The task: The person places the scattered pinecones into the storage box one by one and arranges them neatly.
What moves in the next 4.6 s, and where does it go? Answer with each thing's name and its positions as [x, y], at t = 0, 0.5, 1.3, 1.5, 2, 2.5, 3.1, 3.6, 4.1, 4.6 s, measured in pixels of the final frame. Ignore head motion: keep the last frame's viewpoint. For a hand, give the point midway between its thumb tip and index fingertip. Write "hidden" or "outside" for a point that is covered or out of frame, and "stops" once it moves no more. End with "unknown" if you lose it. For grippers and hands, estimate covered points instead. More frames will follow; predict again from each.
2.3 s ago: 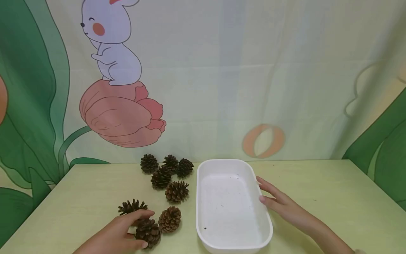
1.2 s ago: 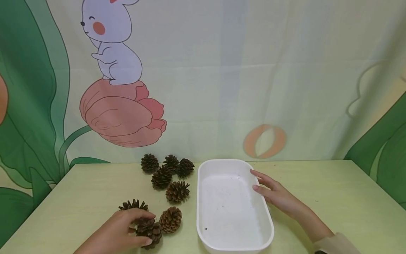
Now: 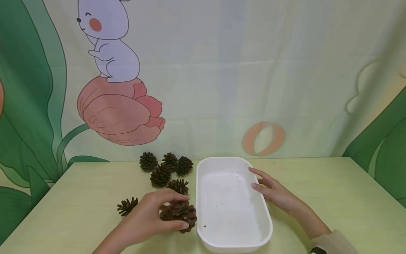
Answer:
large brown pinecone: [183, 217] [210, 215] [239, 224] [242, 225] [250, 230] stops
left hand: [191, 205] [215, 205] [242, 214] [246, 216] [253, 223] [253, 224] [250, 218] [241, 212] [218, 204] [197, 201]

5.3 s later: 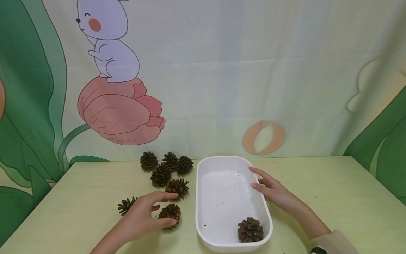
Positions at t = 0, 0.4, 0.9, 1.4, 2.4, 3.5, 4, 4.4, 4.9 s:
round reddish-brown pinecone: [170, 215] [170, 215] [170, 215] [170, 214] [172, 209] [199, 195] [217, 193] [229, 199] [239, 201]
left hand: [181, 201] [179, 204] [181, 205] [181, 207] [183, 201] [206, 188] [223, 186] [235, 191] [243, 192]

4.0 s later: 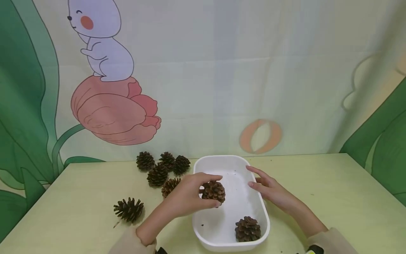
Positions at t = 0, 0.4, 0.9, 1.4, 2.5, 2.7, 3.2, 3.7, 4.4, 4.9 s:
round reddish-brown pinecone: [214, 193] [226, 198] [236, 201] [240, 204] [244, 204] [245, 205] stops
left hand: [220, 186] [232, 190] [240, 191] [243, 197] [245, 197] [246, 199] [245, 198] [241, 197] [226, 191] [211, 188]

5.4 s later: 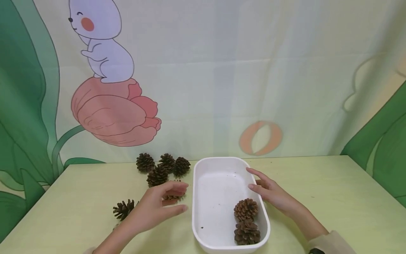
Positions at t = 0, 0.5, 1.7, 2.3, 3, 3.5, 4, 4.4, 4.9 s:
dark open-scaled pinecone: [124, 210] [124, 210] [124, 210] [124, 210] [130, 212] [134, 210] [146, 203] [163, 199] [185, 193]
left hand: [190, 191] [167, 188] [136, 187] [134, 195] [136, 201] [142, 197] [154, 191] [169, 186] [189, 182]

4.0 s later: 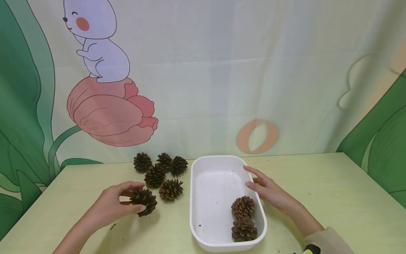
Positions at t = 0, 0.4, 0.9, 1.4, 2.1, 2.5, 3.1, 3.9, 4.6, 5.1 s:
dark open-scaled pinecone: [143, 202] [160, 198] [182, 192] [202, 185] [223, 187] [228, 186] [233, 187] [237, 188] stops
left hand: [151, 190] [166, 185] [186, 181] [204, 176] [226, 178] [230, 178] [235, 179] [237, 179] [228, 174] [213, 170]

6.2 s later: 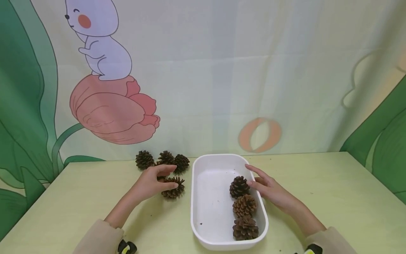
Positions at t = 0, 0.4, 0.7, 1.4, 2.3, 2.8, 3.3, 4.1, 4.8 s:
spiky brown pinecone: [173, 188] [173, 188] [174, 186] [174, 185] [173, 176] [176, 170] [190, 169] [220, 164] [226, 170]
left hand: [179, 171] [179, 174] [181, 175] [182, 179] [181, 170] [184, 164] [195, 161] [222, 159] [228, 165]

